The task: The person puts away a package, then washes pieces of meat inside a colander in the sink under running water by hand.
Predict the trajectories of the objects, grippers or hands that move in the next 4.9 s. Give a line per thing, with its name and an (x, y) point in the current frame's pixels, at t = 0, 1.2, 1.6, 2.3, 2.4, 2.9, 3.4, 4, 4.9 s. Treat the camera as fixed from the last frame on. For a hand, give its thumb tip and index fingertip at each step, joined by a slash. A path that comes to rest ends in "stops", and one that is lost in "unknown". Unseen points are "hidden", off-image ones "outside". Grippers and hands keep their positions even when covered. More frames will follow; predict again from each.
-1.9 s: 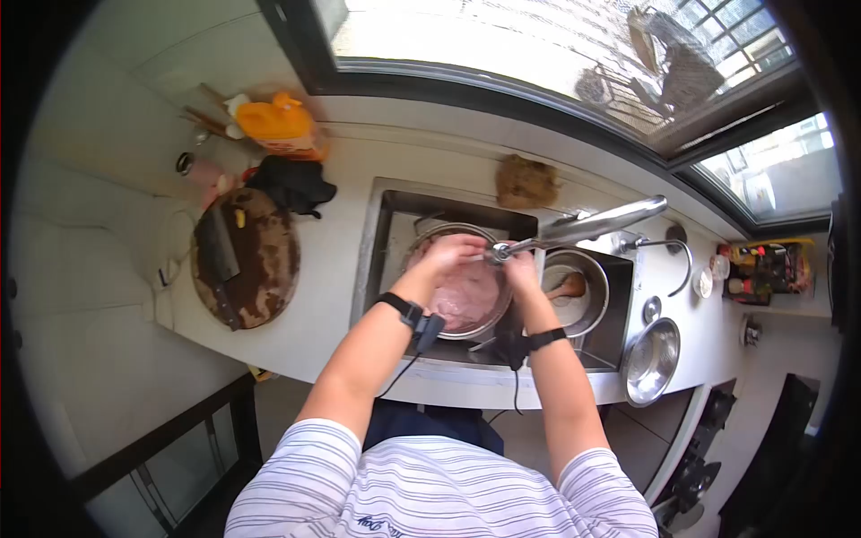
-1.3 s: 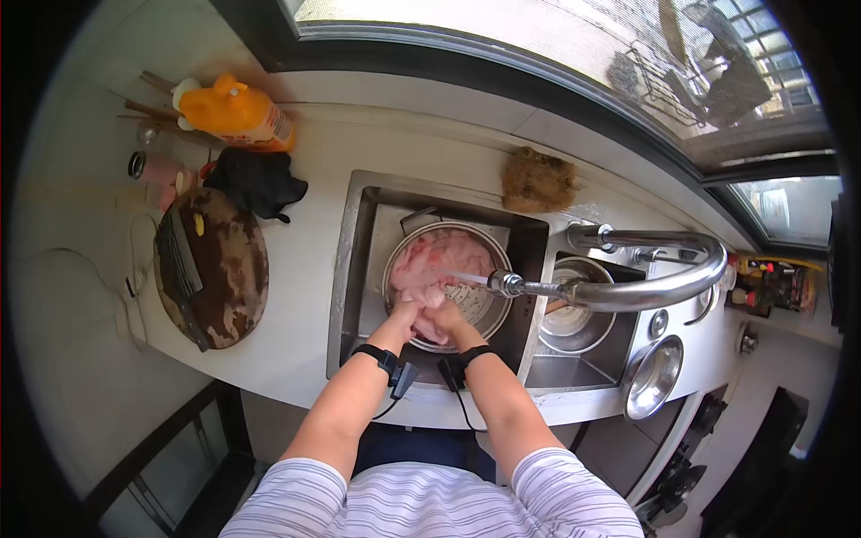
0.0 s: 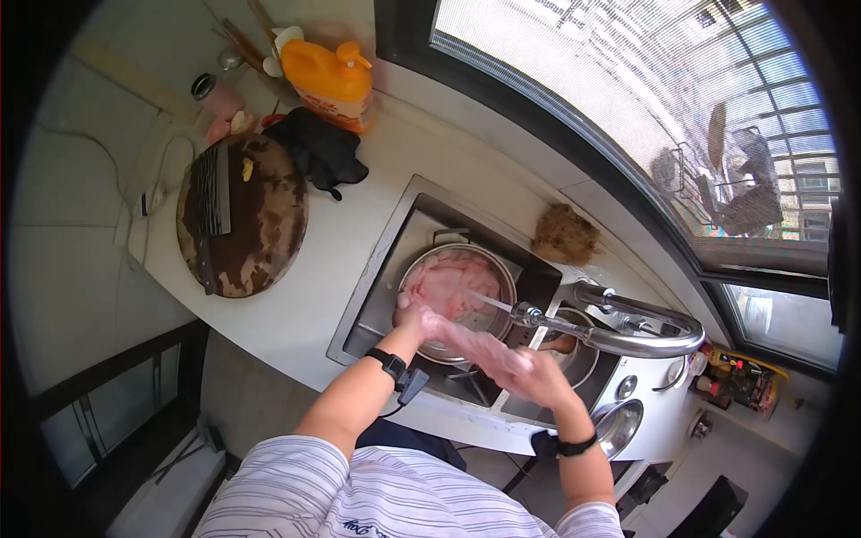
raw pink meat: (460, 320) (447, 308) (475, 318) (454, 302) stops
left hand: (421, 301)/(418, 301) (479, 313)/(483, 310) (462, 276)/(467, 276) (510, 279)/(517, 274) (519, 279)/(528, 276) (500, 285)/(501, 293) (511, 269)/(510, 288) (515, 298)/(523, 292) (483, 303)/(498, 284)
right hand: (507, 377)/(511, 374) (480, 359)/(479, 349) (518, 345)/(521, 336) (525, 275)/(505, 267) (532, 270)/(508, 263) (512, 302)/(502, 298) (631, 303)/(624, 303) (604, 358)/(608, 350) (333, 413)/(324, 390)

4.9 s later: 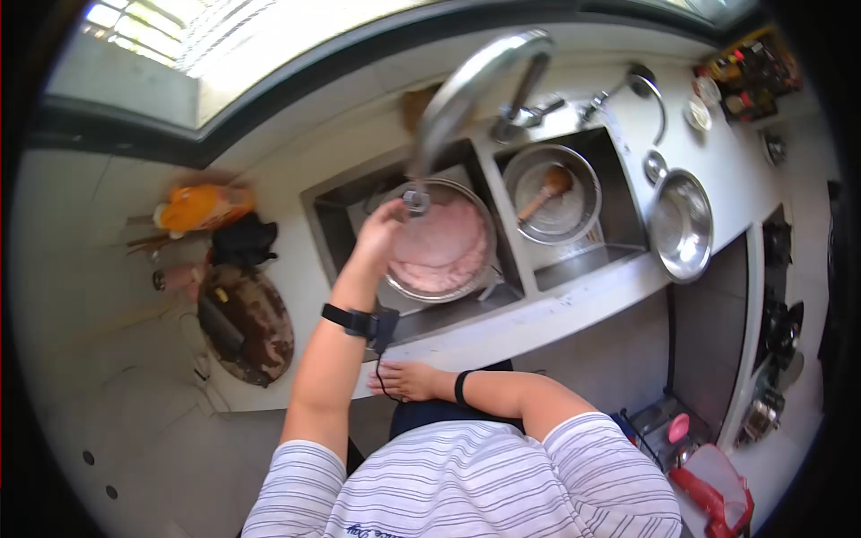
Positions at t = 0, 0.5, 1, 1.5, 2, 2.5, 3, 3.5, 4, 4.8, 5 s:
raw pink meat: (439, 245) (439, 245) (439, 245) (439, 245) (439, 245) (439, 245) (439, 245) (439, 245) (439, 245) (416, 255) (415, 261)
black cloth: (243, 242) (243, 242) (243, 242) (261, 235) (318, 160) (352, 380) (229, 398) (231, 385) stops
left hand: (402, 226)/(405, 201) (290, 345)/(277, 320) (282, 361)/(271, 341) (290, 358)/(284, 340) (286, 406)/(280, 394) (288, 430)/(283, 422) (279, 473)/(270, 469) (315, 315)/(313, 298) (416, 194)/(427, 195) (380, 261)/(369, 259) (380, 274)/(370, 274)
right hand: (398, 402)/(374, 389) (360, 387)/(326, 373) (325, 261)/(318, 226) (262, 242)/(256, 239) (305, 193)/(297, 173) (345, 412)/(336, 412) (224, 427)/(204, 414) (436, 196)/(429, 192) (424, 184)/(398, 195) (422, 249)/(414, 231) (420, 241)/(417, 228)

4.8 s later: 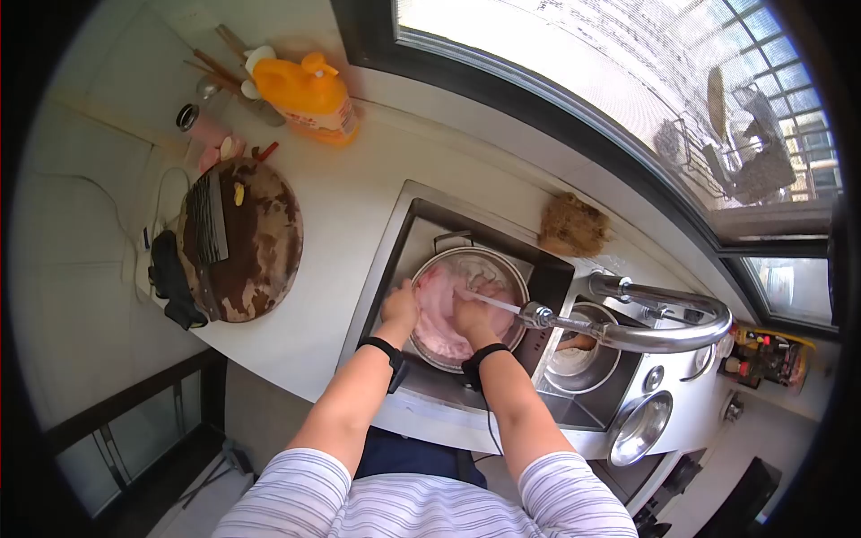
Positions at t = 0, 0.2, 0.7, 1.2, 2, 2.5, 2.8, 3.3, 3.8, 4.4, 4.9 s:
raw pink meat: (444, 309) (445, 319) (455, 327) (463, 307) (470, 316) (447, 316) (486, 333) (529, 357) (510, 378) (628, 457) (482, 341)
left hand: (417, 296)/(406, 283) (406, 304)/(394, 294) (486, 299)/(494, 305) (495, 316)/(499, 307) (468, 297)/(465, 287) (489, 347)/(494, 338) (453, 348)/(458, 341) (426, 322)/(426, 306) (465, 367)/(469, 360) outside (516, 375)/(516, 366)
right hand: (455, 310)/(459, 289) (467, 309)/(471, 295) (487, 363)/(488, 353) (502, 309)/(501, 294) (498, 304)/(493, 297) (495, 316)/(482, 311) (536, 338)/(522, 327) (606, 388)/(585, 371) (594, 441)/(580, 425) unknown

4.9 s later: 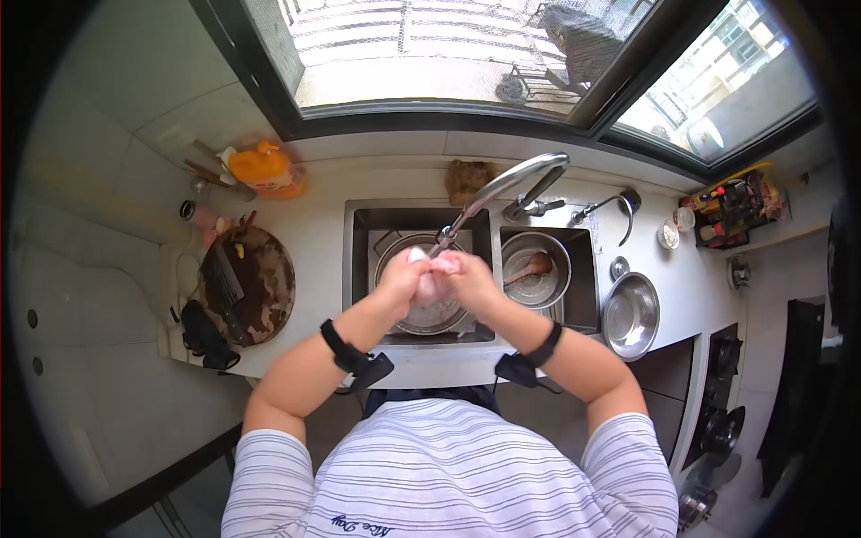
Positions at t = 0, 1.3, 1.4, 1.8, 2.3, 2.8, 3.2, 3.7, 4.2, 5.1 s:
left hand: (432, 264)/(431, 260) (447, 255)/(454, 258) (445, 256)/(453, 263) (457, 268)/(458, 264) (450, 265)/(454, 267) (447, 265)/(455, 265) (451, 265)/(456, 263) (440, 261)/(454, 262) (445, 258)/(443, 261) (413, 278)/(416, 263)
right hand: (438, 268)/(435, 268) (455, 252)/(437, 257) (454, 257)/(438, 260) (479, 262)/(474, 261) (557, 198)/(559, 200) (528, 236)/(528, 231) (553, 204)/(552, 203) (456, 254)/(448, 261) (453, 261)/(445, 260) (451, 238)/(455, 231)

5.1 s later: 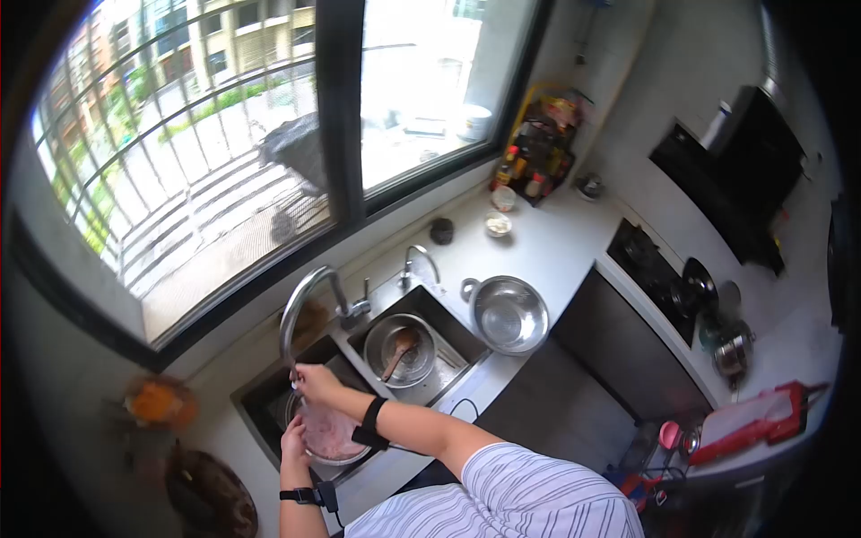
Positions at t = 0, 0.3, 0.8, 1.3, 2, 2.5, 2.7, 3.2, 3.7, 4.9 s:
raw pink meat: (330, 430) (330, 430) (330, 430) (329, 419) (253, 432) (308, 432) (297, 432) (297, 432) (316, 439) (287, 431)
curved chrome faucet spout: (295, 309) (290, 317) (313, 337) (313, 337) (313, 337) (313, 337) (321, 333) (299, 324) stops
left hand: (304, 426)/(301, 413) (286, 440)/(278, 428) (282, 447)/(279, 439) (278, 467)/(277, 460) (270, 442)/(271, 433) (260, 464)/(259, 456) (255, 464)/(254, 457) (255, 466)/(253, 459) (254, 481)/(250, 474) (289, 394)/(297, 392)
right hand: (295, 383)/(295, 376) (290, 385)/(287, 380) (333, 413)/(329, 401) (339, 435)/(344, 430) (284, 428)/(279, 418) (344, 421)/(337, 418) (319, 405)/(314, 384) (298, 411)/(293, 402) (328, 423)/(323, 419) (285, 394)/(285, 396)

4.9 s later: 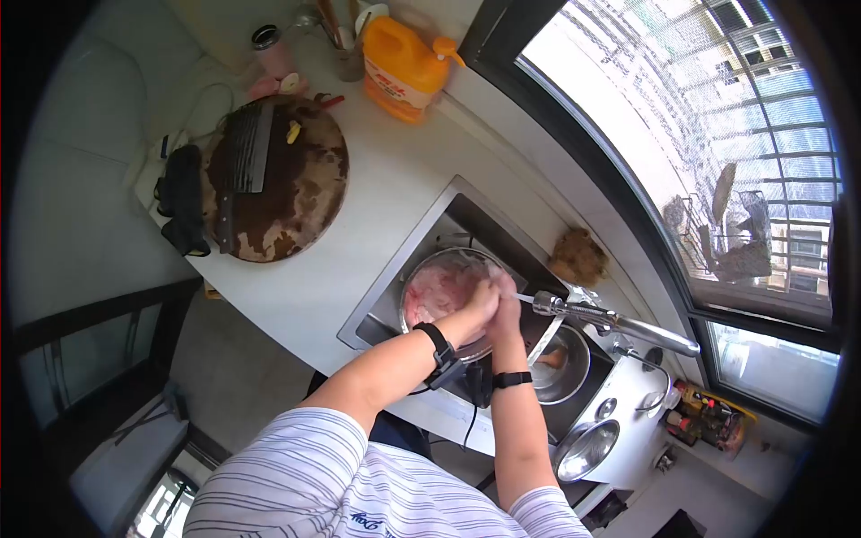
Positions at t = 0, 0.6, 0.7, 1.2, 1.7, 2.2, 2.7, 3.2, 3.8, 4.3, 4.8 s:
raw pink meat: (455, 293) (463, 306) (468, 303) (482, 315) (479, 317) (457, 291) (461, 304) (468, 313) (467, 312) (458, 295) (457, 294)
curved chrome faucet spout: (632, 327) (632, 327) (632, 327) (632, 327) (632, 327) (629, 367) stops
left hand: (501, 279)/(507, 288) (459, 355)/(468, 347) (461, 338)/(467, 333) (491, 291)/(493, 296) (469, 261)/(475, 273) (473, 305)/(475, 301) (499, 340)/(496, 333) (491, 305)/(492, 307) (441, 289)/(442, 281) (418, 271)/(421, 258) (403, 273)/(407, 264)
right hand: (502, 275)/(492, 266) (501, 291)/(495, 283) (503, 298)/(497, 289) (507, 356)/(505, 347) (519, 368)/(513, 354) (526, 354)/(532, 330) (499, 309)/(493, 308) (500, 328)/(492, 314) (508, 349)/(506, 341) (442, 303)/(442, 291) (413, 322)/(410, 308)

